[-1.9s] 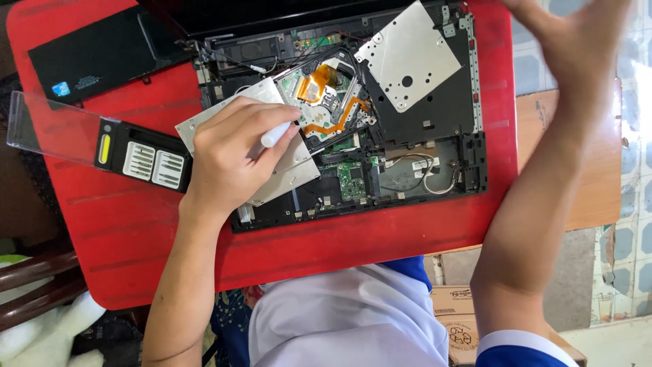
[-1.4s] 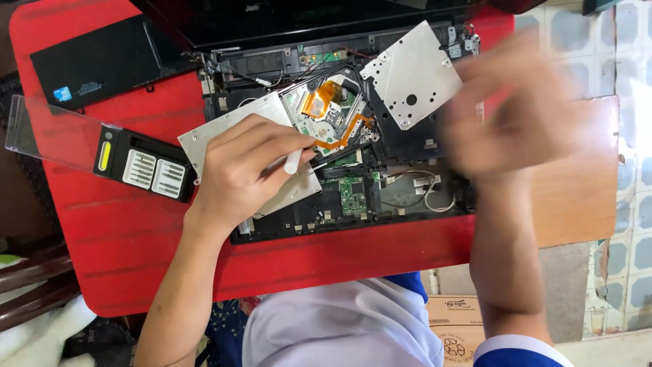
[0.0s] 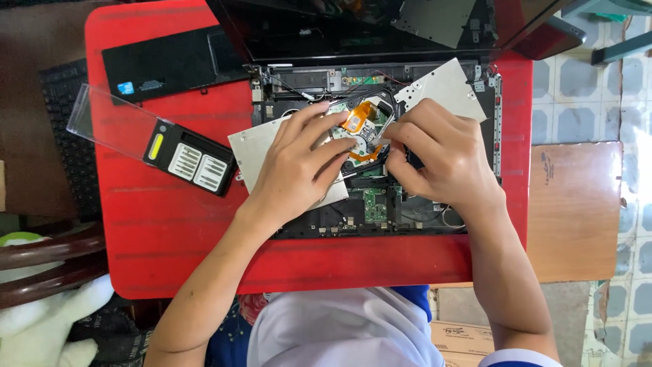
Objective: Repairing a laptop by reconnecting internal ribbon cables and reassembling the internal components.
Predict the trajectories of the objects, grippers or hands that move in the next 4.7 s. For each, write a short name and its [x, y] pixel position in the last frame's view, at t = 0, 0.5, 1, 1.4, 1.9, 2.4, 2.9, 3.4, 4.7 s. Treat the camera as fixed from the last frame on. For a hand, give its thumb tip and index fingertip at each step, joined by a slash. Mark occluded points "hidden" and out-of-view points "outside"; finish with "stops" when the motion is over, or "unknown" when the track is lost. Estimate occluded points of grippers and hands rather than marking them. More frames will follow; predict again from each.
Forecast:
left hand: [346, 152]/[353, 142] [348, 152]/[353, 146] [352, 154]/[354, 148] [352, 154]/[354, 149] [353, 154]/[355, 147] [353, 157]/[357, 135] [353, 155]/[355, 117] stops
right hand: [403, 132]/[390, 138] [391, 131]/[383, 137] [387, 130]/[369, 117] [374, 135]/[362, 116] [378, 135]/[361, 114] [381, 129]/[375, 118] [365, 142]/[370, 127] [364, 141]/[365, 116] [361, 148]/[368, 128]

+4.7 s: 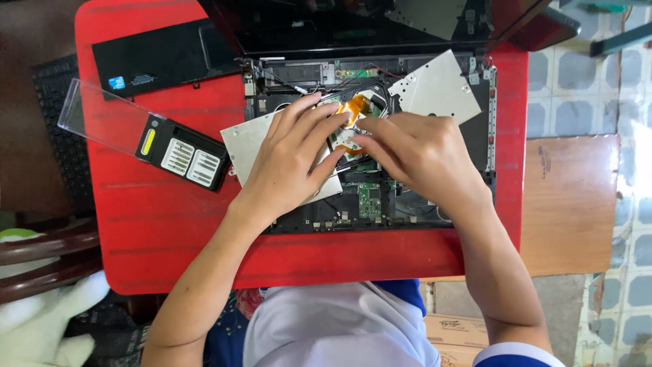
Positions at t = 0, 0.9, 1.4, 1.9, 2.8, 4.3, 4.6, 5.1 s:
left hand: [344, 148]/[345, 114] [344, 149]/[345, 115] [345, 149]/[348, 113] [345, 148]/[348, 114] [346, 149]/[347, 112] [313, 136]/[310, 115] [322, 144]/[322, 125] [326, 147]/[324, 135]
right hand: [354, 141]/[361, 121] [364, 133]/[360, 111] [381, 136]/[371, 128] [368, 144]/[361, 133] [369, 141]/[369, 129] [366, 150]/[353, 126] [371, 152]/[356, 140] [356, 148]/[348, 134]

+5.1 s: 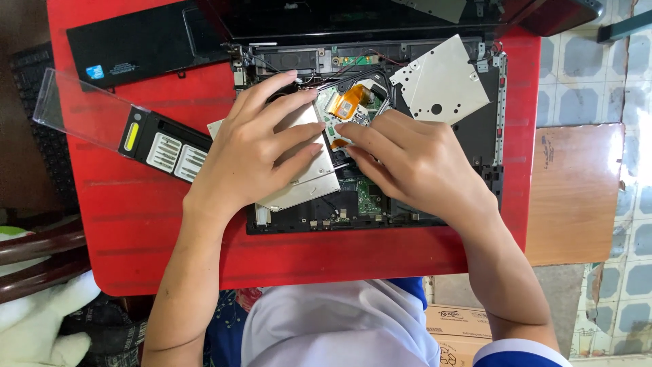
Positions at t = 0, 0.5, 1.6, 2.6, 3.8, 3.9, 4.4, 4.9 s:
left hand: [322, 144]/[320, 130] [326, 148]/[334, 133] [331, 154]/[328, 135] [327, 156]/[329, 136] [327, 155]/[331, 136] [327, 156]/[332, 135] stops
right hand: [355, 145]/[346, 130] [355, 148]/[337, 134] [346, 144]/[343, 124] [352, 145]/[336, 126] [353, 154]/[329, 133] [348, 153]/[335, 131] [350, 157]/[333, 133] [350, 156]/[339, 137]

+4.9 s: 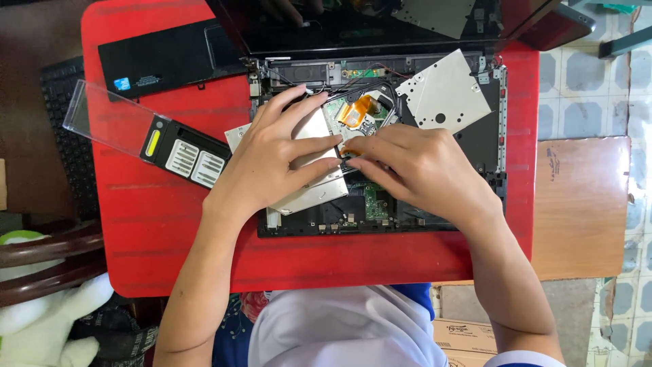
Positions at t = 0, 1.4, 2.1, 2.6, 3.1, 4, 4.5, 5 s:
left hand: [337, 161]/[344, 139] [333, 165]/[337, 143] [334, 164]/[332, 148] [336, 162]/[338, 142] stops
right hand: [357, 159]/[348, 141] [346, 133]/[334, 112] [331, 118]/[363, 119] [348, 124]/[324, 102] [328, 85]/[325, 75] [317, 88]/[338, 94] [326, 86]/[323, 78] [315, 85]/[333, 84]

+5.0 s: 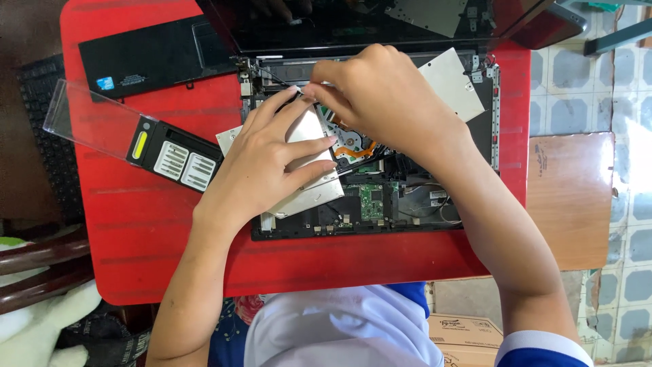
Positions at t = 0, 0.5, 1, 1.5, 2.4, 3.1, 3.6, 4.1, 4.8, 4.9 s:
right hand: [312, 84]/[331, 84] [323, 86]/[323, 82] [338, 82]/[330, 65] [344, 90]/[324, 71] [351, 89]/[335, 73] [334, 81]/[369, 86] [342, 75]/[357, 81] [340, 81]/[355, 83] [355, 89]/[335, 65] [359, 89]/[338, 65]

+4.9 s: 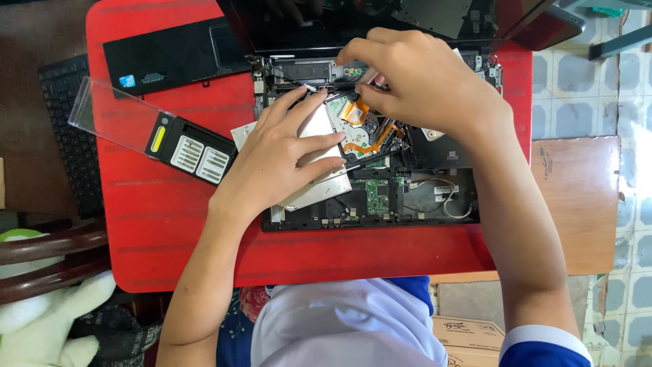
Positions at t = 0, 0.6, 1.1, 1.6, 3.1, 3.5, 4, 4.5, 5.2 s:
silver-white precision screwdriver: [369, 76] [382, 68] [378, 71] [374, 75] [376, 76] [374, 68] hidden hidden [381, 71]
right hand: [366, 86]/[346, 63] [369, 77]/[359, 60] [360, 66]/[363, 66] [373, 84]/[342, 58] [376, 83]/[348, 57] [377, 72]/[363, 68] [352, 71]/[363, 60] [365, 74]/[358, 63] [373, 79]/[359, 57]

